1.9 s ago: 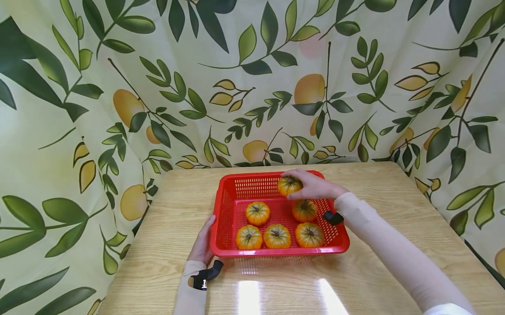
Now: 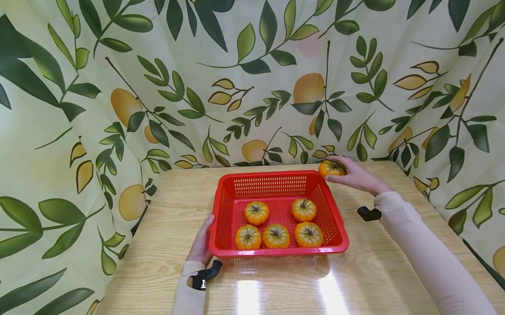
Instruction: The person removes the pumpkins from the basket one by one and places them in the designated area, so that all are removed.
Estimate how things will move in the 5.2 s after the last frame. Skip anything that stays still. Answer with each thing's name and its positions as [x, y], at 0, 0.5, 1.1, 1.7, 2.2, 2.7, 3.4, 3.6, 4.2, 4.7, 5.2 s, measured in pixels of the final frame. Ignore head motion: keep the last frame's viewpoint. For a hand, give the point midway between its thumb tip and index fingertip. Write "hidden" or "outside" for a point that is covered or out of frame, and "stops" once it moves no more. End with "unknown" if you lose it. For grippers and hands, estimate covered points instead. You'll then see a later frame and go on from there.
small orange pumpkin: [332, 170] [337, 175] [338, 184] [338, 189] [338, 192] [337, 193] stops
right hand: [331, 168] [336, 172] [337, 181] [338, 185] [337, 190] unknown

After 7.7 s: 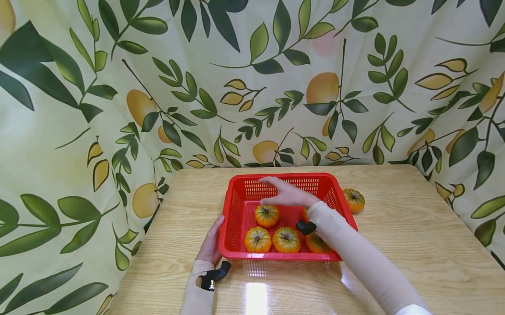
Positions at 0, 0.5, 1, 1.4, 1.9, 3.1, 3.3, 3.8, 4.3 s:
small orange pumpkin: [267, 216] [267, 216] [267, 216] [267, 216] [266, 215] [266, 215] [266, 214] [265, 210] [271, 206]
right hand: [261, 193] [261, 200] [261, 206] [261, 212] [261, 215] [262, 216] [262, 216] [260, 210] [267, 206]

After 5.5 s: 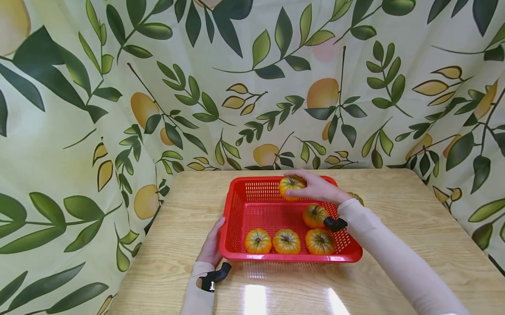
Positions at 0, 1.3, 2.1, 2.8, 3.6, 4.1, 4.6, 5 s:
small orange pumpkin: [293, 187] [320, 178] [335, 174] [348, 172] [359, 171] [361, 173] [367, 174] [372, 176]
right hand: [288, 186] [316, 175] [333, 169] [347, 166] [358, 164] [360, 166] [365, 167] [373, 170]

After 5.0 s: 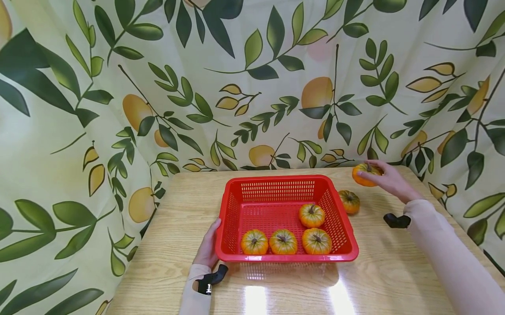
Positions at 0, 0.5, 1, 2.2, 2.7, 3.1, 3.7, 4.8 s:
small orange pumpkin: [367, 174] [372, 179] [375, 184] [374, 196] [374, 198] stops
right hand: [368, 167] [373, 172] [376, 178] [377, 188] [378, 190] [378, 191] [378, 190] [368, 164]

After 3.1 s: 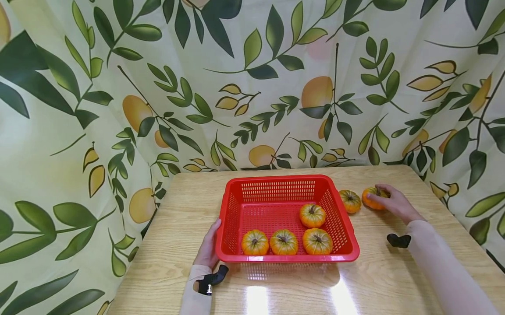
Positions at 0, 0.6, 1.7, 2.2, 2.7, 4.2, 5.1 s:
right hand: [379, 190] [379, 190] [369, 164] [356, 161] [344, 161] [312, 176] [302, 186]

